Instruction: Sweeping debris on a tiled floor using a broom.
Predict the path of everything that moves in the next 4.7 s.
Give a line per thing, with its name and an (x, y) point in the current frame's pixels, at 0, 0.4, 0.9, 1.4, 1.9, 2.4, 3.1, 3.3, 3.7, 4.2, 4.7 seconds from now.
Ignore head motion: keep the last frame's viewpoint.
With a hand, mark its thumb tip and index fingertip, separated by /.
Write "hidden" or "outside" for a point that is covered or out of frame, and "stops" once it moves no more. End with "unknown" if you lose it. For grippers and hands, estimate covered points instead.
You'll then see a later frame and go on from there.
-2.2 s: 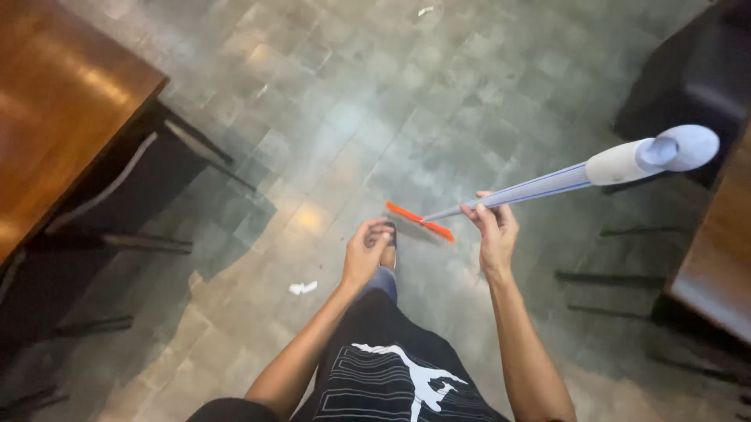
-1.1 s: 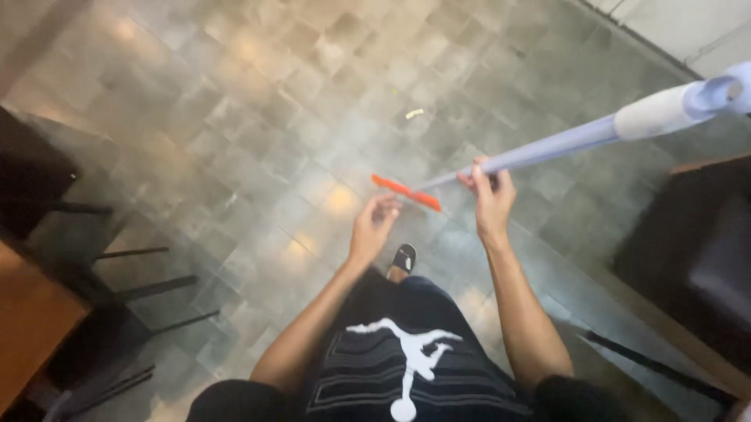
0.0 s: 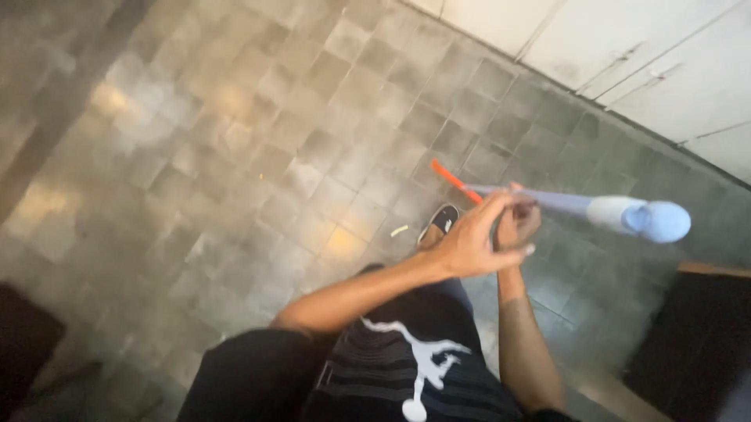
broom with orange head and pale blue handle: (549, 202) (537, 104) (495, 53) outside outside outside outside outside outside outside outside
left hand: (528, 252)/(527, 201) (598, 79)/(591, 67) (537, 22)/(519, 22) outside outside outside outside outside outside outside outside
right hand: (503, 198)/(510, 190) (560, 113)/(534, 96) (490, 77)/(478, 87) (519, 35)/(511, 37) (473, 16)/(471, 18) outside outside (470, 3)/(468, 7) (443, 7)/(443, 7) outside outside

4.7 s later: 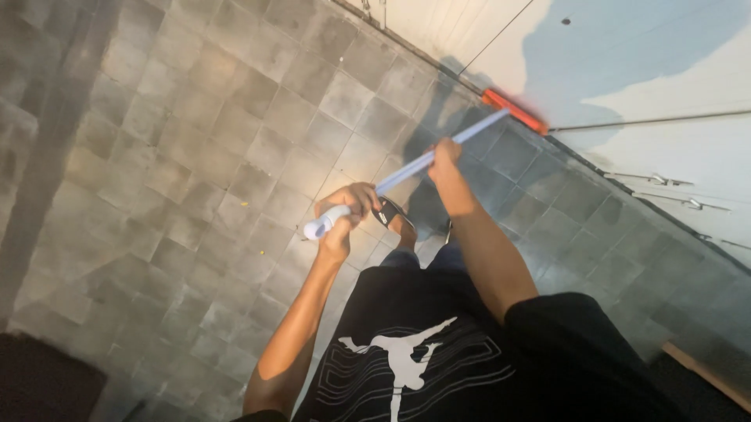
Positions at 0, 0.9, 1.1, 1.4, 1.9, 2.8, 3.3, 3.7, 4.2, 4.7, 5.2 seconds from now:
broom with orange head and pale blue handle: (407, 171) (384, 184) (373, 167) (346, 126) (279, 95) (252, 81) (207, 72) (169, 83) (162, 9) outside outside
left hand: (356, 217)/(353, 217) (328, 244)/(330, 238) (310, 215)/(311, 212) (287, 163)/(284, 164) (195, 109)/(193, 117) (118, 95)/(121, 103) (112, 113)/(100, 112) outside outside outside outside
right hand: (442, 137)/(441, 138) (418, 144)/(417, 150) (412, 132)/(411, 137) (378, 104)/(377, 106) (322, 65)/(320, 71) (314, 62)/(311, 69) (251, 42)/(250, 46) (255, 64)/(253, 67) (249, 22)/(246, 26) outside outside

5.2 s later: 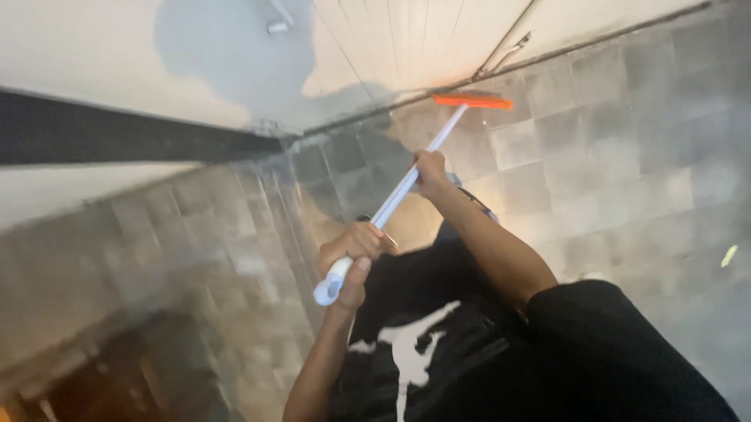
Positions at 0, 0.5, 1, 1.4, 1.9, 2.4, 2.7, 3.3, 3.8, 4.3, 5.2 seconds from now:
broom with orange head and pale blue handle: (398, 195) (336, 227) (357, 268) (421, 251) (419, 225) (392, 219) (351, 233) (334, 286) (277, 289) (282, 333) (193, 327)
left hand: (370, 262)/(366, 269) (319, 296)/(306, 299) (327, 365)/(317, 370) (414, 330)/(413, 313) (413, 262)/(439, 252) (400, 228)/(403, 222) (364, 239)/(366, 231) (355, 272)/(357, 270) (294, 273)/(296, 272) (305, 309)/(302, 310) (224, 307)/(219, 305)
right hand: (414, 153)/(414, 157) (350, 180)/(351, 186) (379, 207)/(379, 204) (439, 260)/(436, 243) (388, 281)/(417, 266) (373, 260)/(373, 261) (348, 271)/(344, 274) (316, 346)/(314, 346) (272, 335)/(271, 339) (271, 402)/(272, 399) (163, 378)/(167, 377)

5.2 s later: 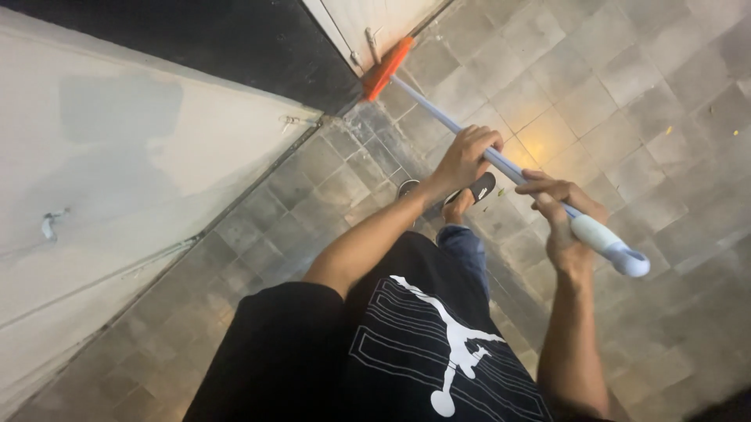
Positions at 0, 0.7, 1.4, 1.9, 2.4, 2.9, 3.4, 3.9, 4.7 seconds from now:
broom with orange head and pale blue handle: (502, 164) (479, 164) (498, 196) (542, 231) (549, 251) (518, 172) (498, 199) (508, 215) (470, 249)
left hand: (495, 155)/(495, 149) (477, 157)/(478, 155) (490, 176)/(495, 178) (522, 205)/(530, 207) (534, 229)/(534, 228) (515, 155)/(520, 158) (484, 183)/(487, 182) (489, 197)/(493, 188) (453, 219)/(456, 217)
right hand: (548, 192)/(538, 200) (502, 201)/(495, 204) (530, 242)/(522, 246) (602, 287)/(590, 289) (614, 299)/(602, 300) (529, 227)/(528, 229) (537, 238)/(531, 240) (579, 269)/(572, 272) (529, 300)/(521, 300)

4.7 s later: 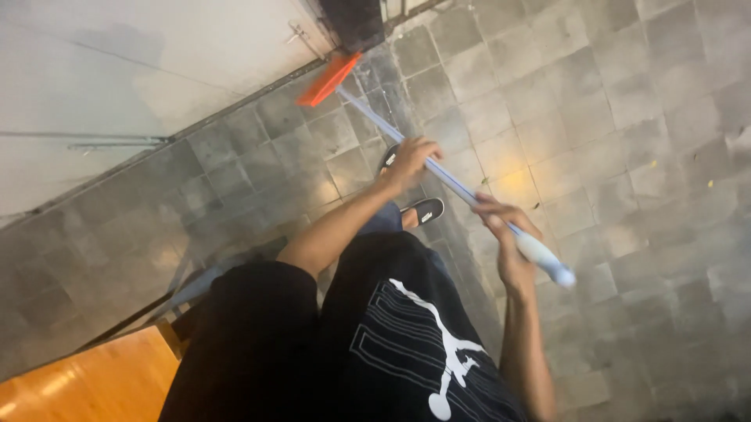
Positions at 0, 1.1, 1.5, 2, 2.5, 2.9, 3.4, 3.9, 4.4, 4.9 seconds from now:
broom with orange head and pale blue handle: (446, 177) (435, 189) (545, 218) (582, 231) (392, 178) (293, 151) (294, 158) (264, 169) (323, 172) (294, 195)
left hand: (435, 159)/(440, 155) (409, 174)/(413, 171) (533, 190)/(540, 186) (527, 195)/(543, 187) (370, 173)/(375, 163) (295, 151)/(295, 146) (313, 149)/(317, 147) (277, 166)/(277, 163) (345, 149)/(344, 148) (302, 179)/(303, 176)
right hand: (493, 217)/(484, 219) (509, 204)/(503, 217) (589, 262)/(594, 287) (698, 330)/(684, 341) (451, 211)/(455, 216) (325, 160)/(323, 171) (282, 201)/(282, 212) (294, 201)/(296, 206) (295, 223)/(293, 234) (316, 238)/(314, 247)

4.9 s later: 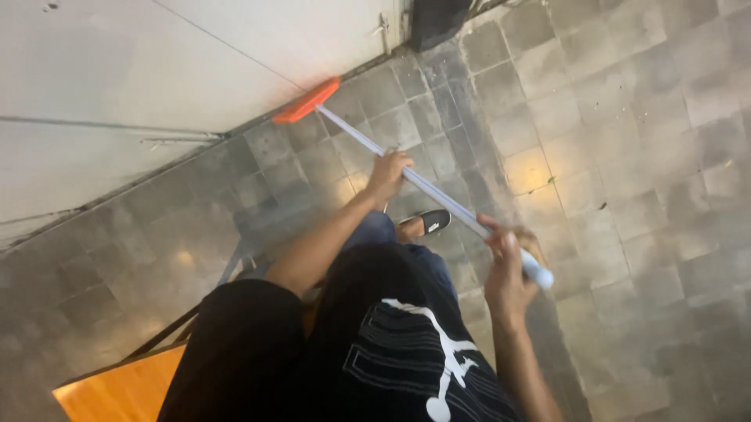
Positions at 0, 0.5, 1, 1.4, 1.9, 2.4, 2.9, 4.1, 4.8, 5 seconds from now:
broom with orange head and pale blue handle: (428, 188) (451, 172) (414, 191) (392, 164) (450, 195) (319, 170) (388, 161) (458, 183) (457, 180) (478, 191)
left hand: (407, 172)/(410, 169) (446, 152)/(447, 153) (396, 175)/(397, 171) (387, 159)/(387, 154) (443, 167)/(445, 165) (320, 173)/(318, 167) (390, 154)/(392, 149) (449, 162)/(450, 161) (441, 165)/(444, 158) (462, 172)/(465, 171)
right hand: (509, 231)/(501, 241) (486, 236)/(473, 244) (494, 255)/(482, 264) (442, 204)/(434, 215) (485, 289)/(480, 286) (371, 178)/(368, 191) (409, 198)/(404, 208) (498, 261)/(484, 267) (517, 249)/(504, 255) (537, 287)/(522, 291)

